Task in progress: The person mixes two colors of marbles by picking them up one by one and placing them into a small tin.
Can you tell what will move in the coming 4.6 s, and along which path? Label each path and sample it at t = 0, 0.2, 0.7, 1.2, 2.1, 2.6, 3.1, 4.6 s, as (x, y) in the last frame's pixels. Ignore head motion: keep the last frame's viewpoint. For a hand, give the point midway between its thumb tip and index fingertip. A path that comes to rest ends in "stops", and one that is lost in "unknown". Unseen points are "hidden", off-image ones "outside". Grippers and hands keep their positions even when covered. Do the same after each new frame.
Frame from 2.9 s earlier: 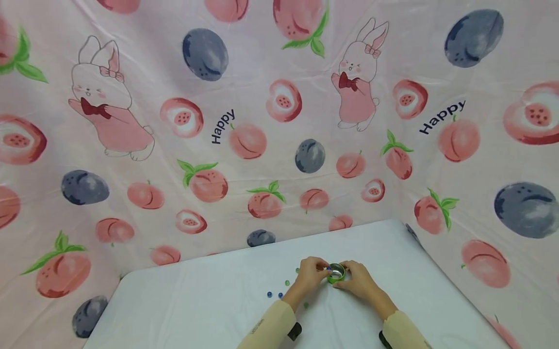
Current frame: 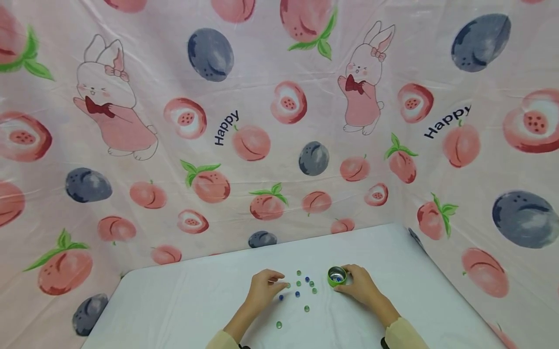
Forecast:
blue glass marble: hidden hidden hidden (270, 295) (270, 291) (279, 284) (293, 279) (332, 271)
left hand: (276, 279) (272, 281) (264, 290) (262, 294) (263, 290) (271, 283) (285, 279) (324, 271)

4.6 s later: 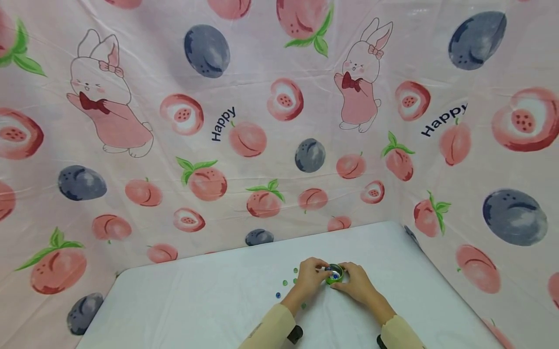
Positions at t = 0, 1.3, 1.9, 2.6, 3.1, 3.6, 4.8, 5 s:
left hand: (321, 269) (318, 270) (297, 265) (274, 272) (270, 286) (270, 293) (273, 289) (277, 287)

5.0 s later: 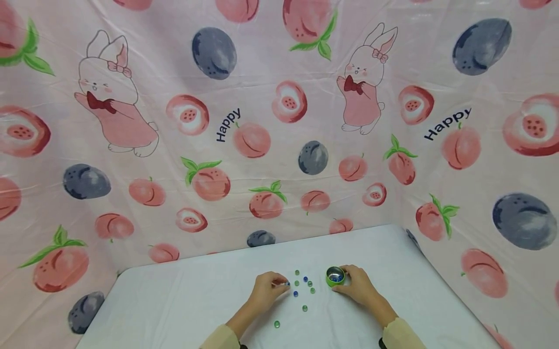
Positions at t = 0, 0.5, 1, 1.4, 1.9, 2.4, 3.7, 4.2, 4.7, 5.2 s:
blue glass marble: (288, 283) (301, 277) (315, 273) (326, 272) (331, 271) hidden hidden hidden hidden hidden
left hand: (279, 283) (292, 277) (307, 273) (317, 273) (322, 271) (321, 272) (298, 284) (283, 296) (274, 310) (270, 321)

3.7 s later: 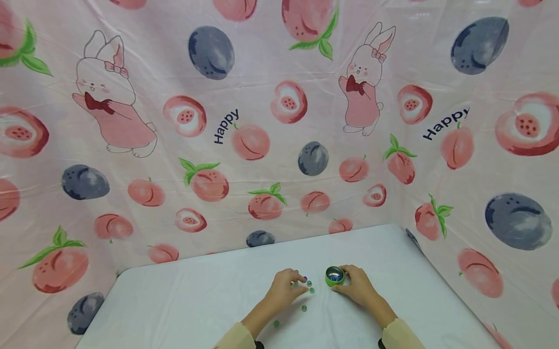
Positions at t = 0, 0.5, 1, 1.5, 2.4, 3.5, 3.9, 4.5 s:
green glass marble: (276, 324) (276, 324) (276, 324) (276, 321) (278, 313) (309, 279) (321, 272) (332, 272)
left hand: (298, 285) (283, 297) (273, 311) (269, 322) (271, 312) (301, 279) (313, 272) (323, 270)

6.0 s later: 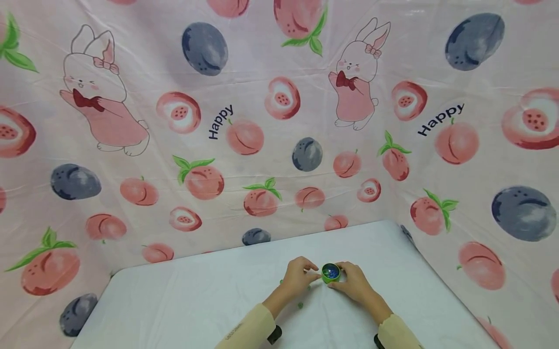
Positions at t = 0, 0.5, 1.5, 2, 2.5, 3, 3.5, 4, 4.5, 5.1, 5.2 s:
green glass marble: (300, 305) (300, 305) (300, 305) (301, 304) (302, 298) (307, 287) (313, 276) (319, 270) (326, 269) stops
left hand: (309, 272) (300, 283) (293, 305) (293, 305) (292, 298) (297, 288) (306, 278) (312, 271) (316, 268) stops

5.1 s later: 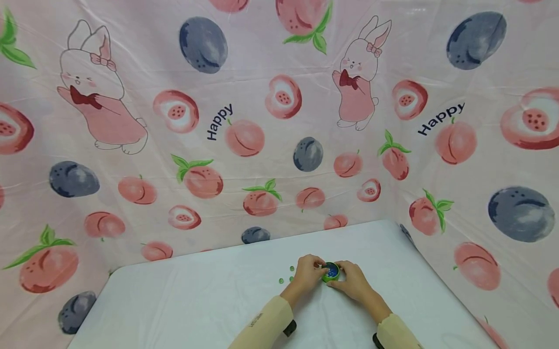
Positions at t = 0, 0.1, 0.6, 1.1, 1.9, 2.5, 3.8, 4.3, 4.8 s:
blue glass marble: hidden hidden hidden hidden hidden (290, 290) (298, 281) (310, 274) (320, 271)
left hand: (317, 266) (317, 267) (312, 269) (297, 270) (283, 284) (281, 290) (289, 282) (302, 275) (311, 270)

